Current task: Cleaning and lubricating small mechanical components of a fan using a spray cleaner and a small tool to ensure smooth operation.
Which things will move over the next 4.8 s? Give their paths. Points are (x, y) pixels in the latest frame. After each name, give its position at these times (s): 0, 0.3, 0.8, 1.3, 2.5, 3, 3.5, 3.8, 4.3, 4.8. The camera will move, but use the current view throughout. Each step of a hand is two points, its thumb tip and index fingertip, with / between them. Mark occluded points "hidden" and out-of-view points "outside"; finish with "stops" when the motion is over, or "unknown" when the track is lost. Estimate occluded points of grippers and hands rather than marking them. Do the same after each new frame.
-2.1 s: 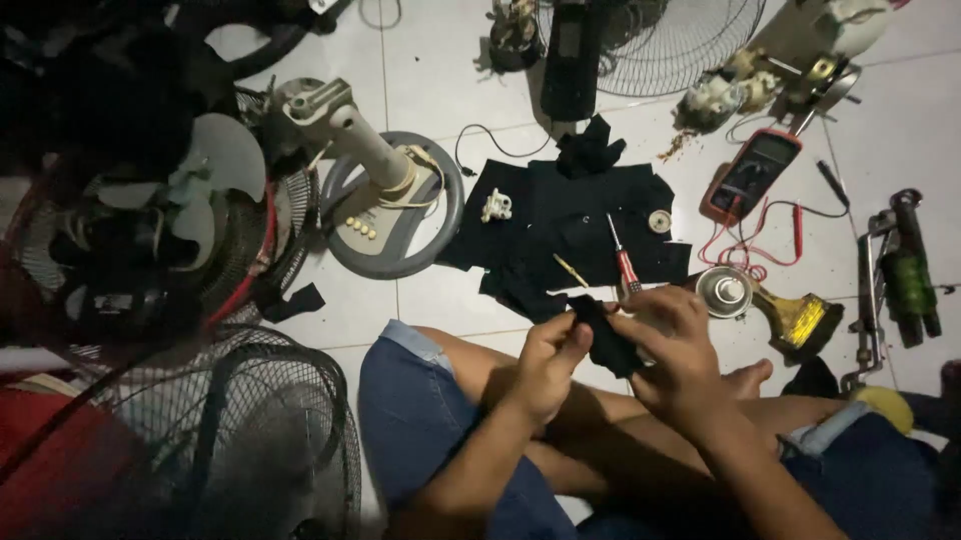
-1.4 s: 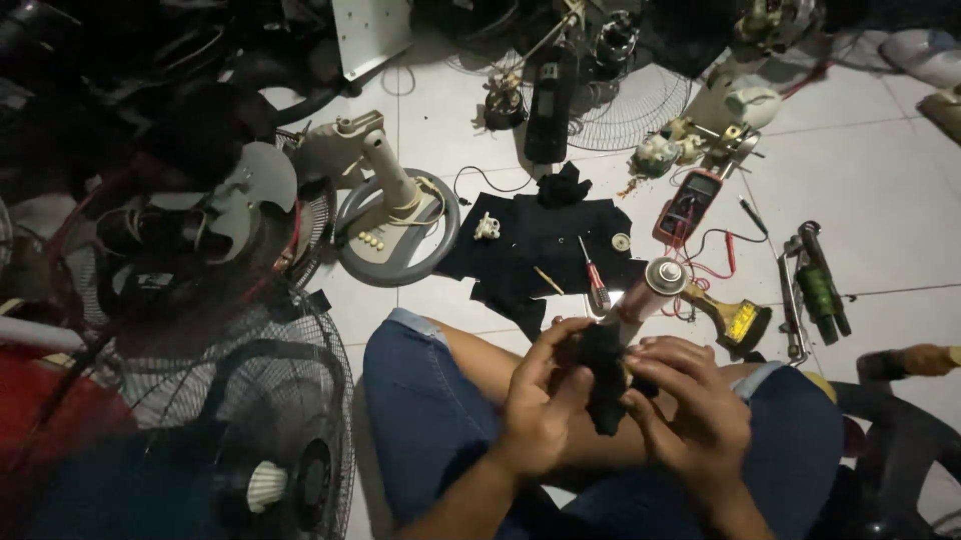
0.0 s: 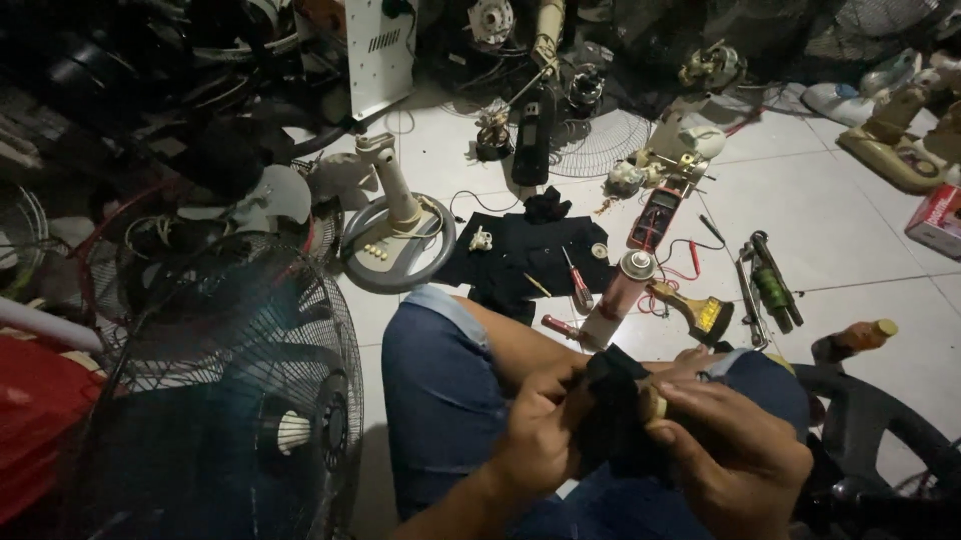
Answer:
small black wiping rag: (613, 411) (617, 421) (646, 429) (609, 407) (600, 385) (575, 371) (582, 381) (570, 367) (534, 377) (552, 366)
small yellowish plastic gear: (652, 403) (657, 415) (645, 409) (635, 404) hidden (608, 383) (599, 380) (594, 378) (587, 374) (601, 385)
left hand: (597, 387)/(623, 380) (602, 396)/(624, 392) (633, 440)/(639, 390) (591, 390)/(605, 385) (572, 376)/(578, 364) (541, 358)/(571, 359) (559, 370)/(567, 351) (552, 369)/(550, 358) (511, 372)/(523, 345) (542, 384)/(539, 353)
right hand: (649, 431)/(663, 391) (653, 435)/(666, 406) (666, 440)/(674, 409) (632, 419)/(647, 396) (629, 407)/(630, 373) (607, 386)/(607, 372) (605, 384)/(603, 373) (597, 384)/(600, 357) (587, 371)/(574, 357) (594, 386)/(582, 375)

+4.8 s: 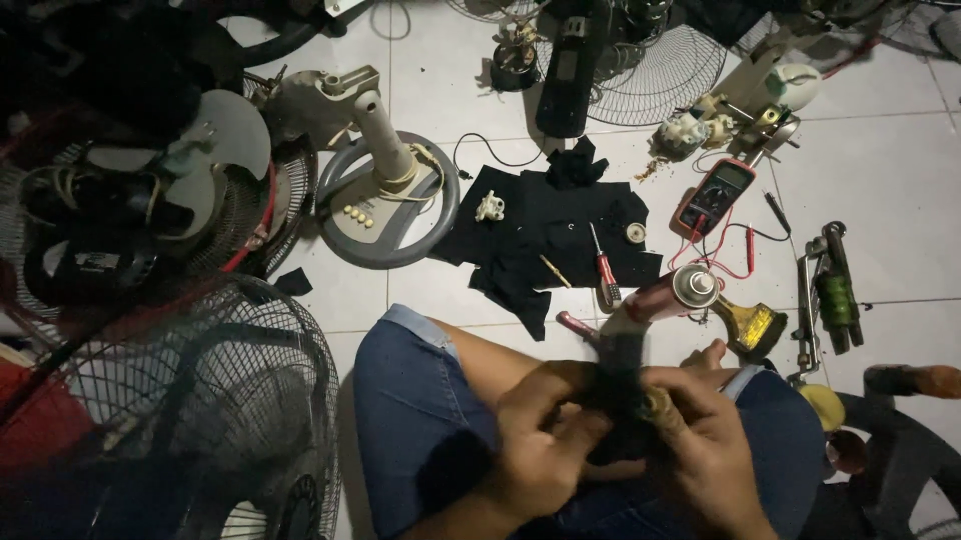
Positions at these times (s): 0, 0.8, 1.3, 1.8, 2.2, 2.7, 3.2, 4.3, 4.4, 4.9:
small black wiping rag: (616, 402) (606, 415) (543, 386) (592, 398) (638, 389) (632, 404) (595, 441) (612, 412) (605, 417) (590, 410)
small yellowish plastic gear: (655, 403) (650, 398) (647, 394) (654, 404) (652, 405) (645, 399) (664, 408) (638, 406) (634, 409) (618, 397)
left hand: (599, 423)/(599, 384) (601, 411)/(613, 387) (528, 380)/(539, 353) (581, 385)/(579, 364) (619, 419)/(629, 390) (627, 418)/(632, 394) (581, 389)/(603, 395) (597, 398)/(614, 376) (605, 412)/(613, 389) (598, 395)/(596, 362)
right hand: (647, 405)/(631, 385) (630, 430)/(628, 396) (666, 396)/(638, 382) (666, 409)/(641, 391) (663, 410)/(646, 383) (647, 425)/(663, 389) (676, 427)/(688, 397) (644, 431)/(652, 396) (641, 431)/(650, 402) (618, 417)/(622, 386)

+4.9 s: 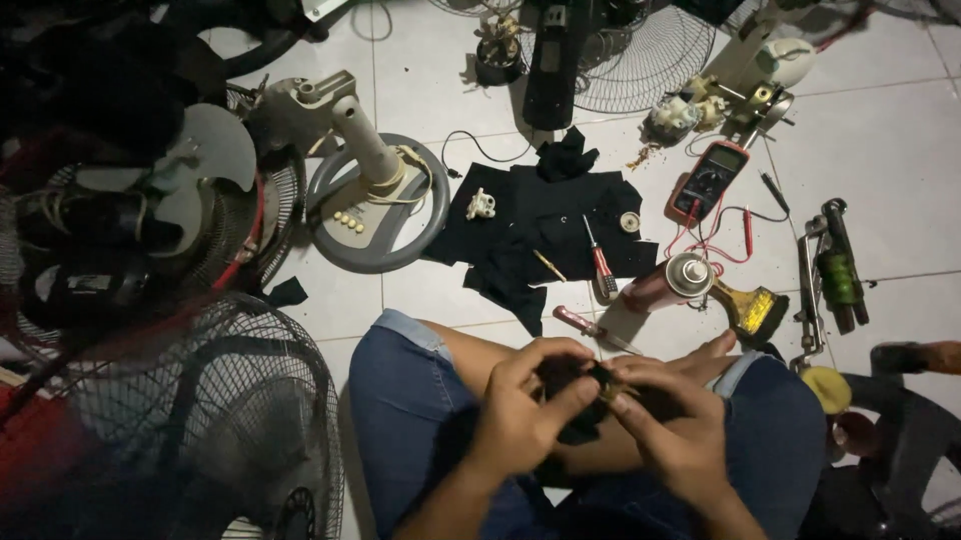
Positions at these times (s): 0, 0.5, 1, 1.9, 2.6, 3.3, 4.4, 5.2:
small black wiping rag: (583, 408) (546, 312) (522, 296) (533, 291) (527, 287) (528, 292) (528, 295) (519, 299)
small yellowish plastic gear: (613, 391) (542, 271) (523, 257) hidden hidden hidden hidden hidden
red-handled knife: (592, 328) (592, 328) (563, 316) (608, 268) (618, 259) (625, 275) (628, 265) (608, 285)
left hand: (590, 393)/(588, 359) (536, 275)/(542, 260) (514, 267)/(520, 244) (535, 278)/(542, 262) (542, 282)/(542, 266) (531, 277)/(543, 260) (531, 284)/(538, 272) (510, 269)/(538, 275)
right hand: (615, 410)/(618, 379) (565, 283)/(565, 263) (583, 334)/(583, 320) (561, 281)/(569, 265) (568, 271)/(580, 264) (572, 282)/(587, 273) (572, 277)/(585, 273) (559, 285)/(564, 280)

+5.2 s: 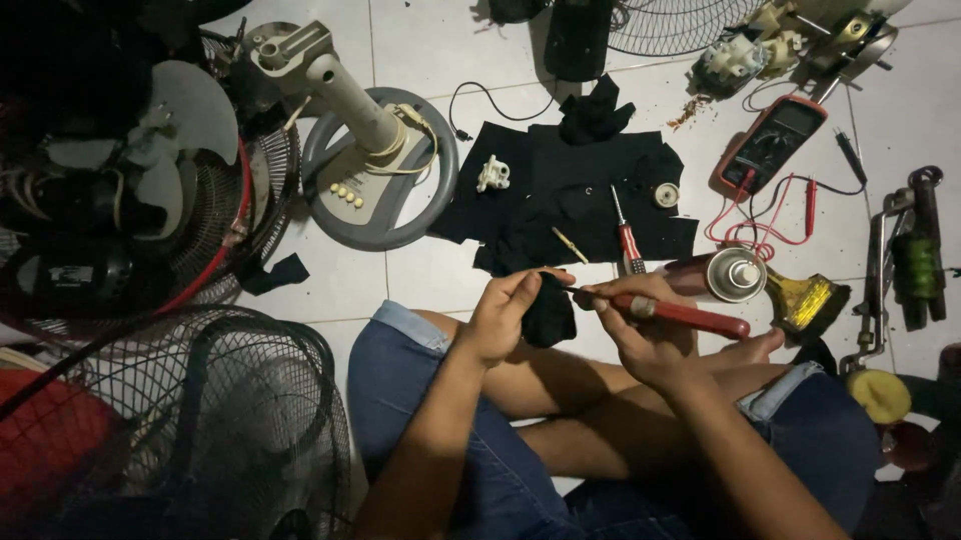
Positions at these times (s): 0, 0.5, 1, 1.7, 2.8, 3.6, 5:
small black wiping rag: (548, 309) (552, 302) (556, 305) (546, 301) (557, 296) (572, 303) (574, 318)
red-handled knife: (661, 309) (653, 308) (667, 299) (655, 305) (651, 276) (663, 270) (673, 267)
left hand: (538, 274)/(572, 278) (521, 268)/(546, 265) (547, 286)/(575, 264) (529, 257)/(556, 290) (535, 265)/(570, 271) (577, 298)/(568, 275) (578, 292)/(578, 283)
right hand: (598, 297)/(603, 292) (592, 296)/(598, 291) (586, 290)/(596, 285) (578, 299)/(586, 292) (624, 317)/(621, 311) (590, 297)/(634, 304) (603, 288)/(643, 291)

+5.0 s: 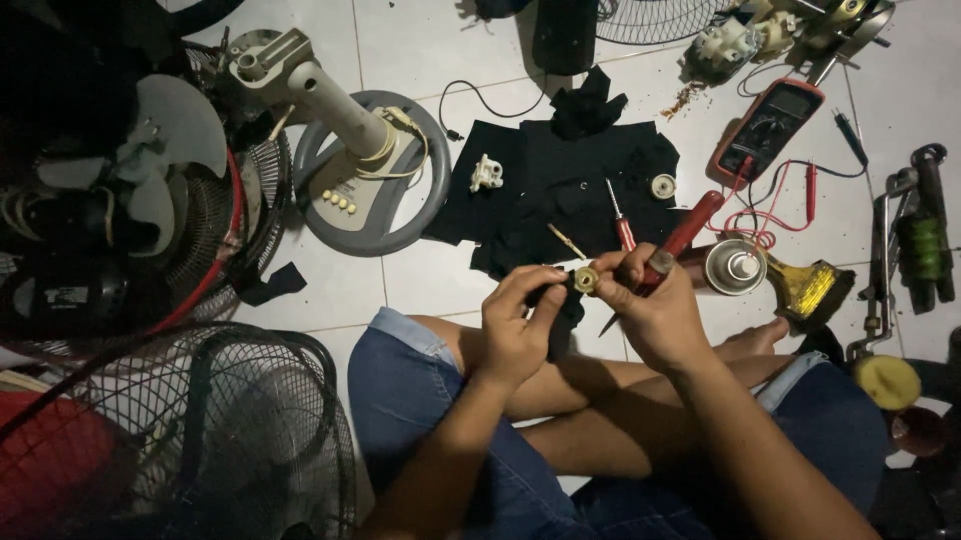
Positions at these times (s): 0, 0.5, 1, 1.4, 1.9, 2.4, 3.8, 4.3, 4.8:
small yellowish plastic gear: (586, 279) (579, 284) (576, 284) (581, 289) (589, 260) hidden (551, 197) stops
red-handled knife: (664, 258) (653, 262) (637, 288) (642, 267) (650, 223) (556, 156) (575, 201) stops
thin yellowish shaft: (566, 240) (566, 240) (566, 240) (566, 240) (566, 240) (566, 240) (563, 255) (562, 258) (545, 249)
red aerosol spray can: (721, 267) (721, 267) (721, 267) (721, 267) (721, 267) (721, 267) (721, 267) (723, 279) (779, 263)
left hand: (566, 287)/(566, 277) (569, 289)/(574, 277) (568, 288)/(566, 277) (572, 295)/(574, 287) (536, 288)/(542, 287) (543, 280)/(540, 268) (571, 274)/(566, 255) (564, 278)/(572, 259) (546, 268)/(550, 246)
right hand: (592, 281)/(634, 283) (583, 288)/(623, 295) (563, 294)/(607, 310) (577, 307)/(624, 317) (580, 263)/(603, 273) (549, 193)/(557, 178) (613, 279)/(628, 248) (686, 287)/(776, 260) (793, 276)/(893, 249)

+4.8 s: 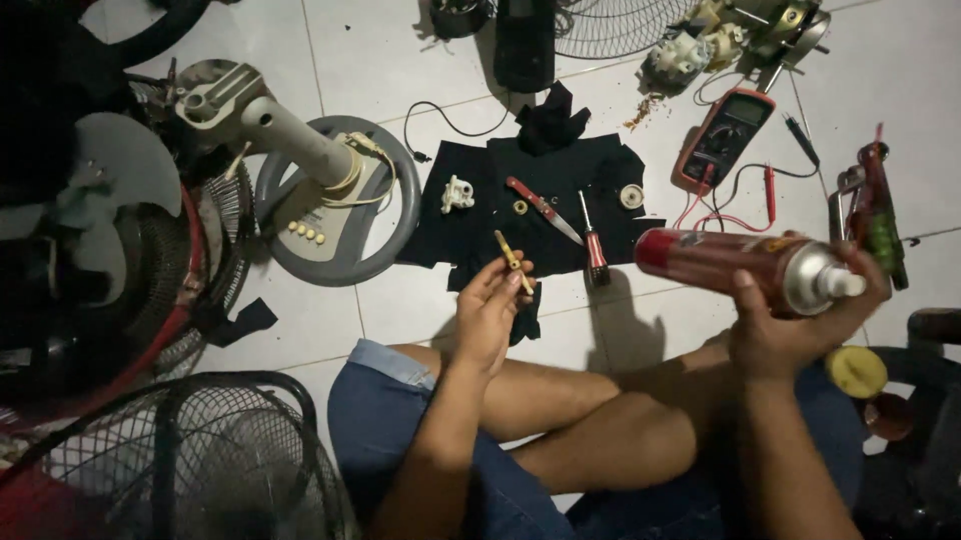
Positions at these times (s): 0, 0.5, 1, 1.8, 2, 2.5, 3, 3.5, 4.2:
thin yellowish shaft: (514, 262) (499, 251) (494, 244) (499, 246) (498, 245) (505, 248) (508, 260) (503, 268) (479, 255)
red aerosol spray can: (742, 267) (633, 319) (604, 324) (600, 325) (602, 323) (601, 320) (601, 318) (595, 323) (592, 326)
left hand: (515, 280)/(518, 256) (506, 264)/(498, 237) (503, 260)/(495, 230) (504, 263)/(500, 230) (503, 265)/(498, 232) (518, 263)/(506, 244) (511, 269)/(504, 244) (498, 258)/(509, 236) (474, 253)/(469, 222)
right hand: (754, 276)/(845, 249) (603, 353)/(630, 306) (576, 348)/(591, 301) (569, 342)/(590, 299) (570, 341)/(593, 299) (571, 340)/(594, 299) (569, 338)/(595, 299) (569, 346)/(586, 301) (569, 352)/(581, 307)

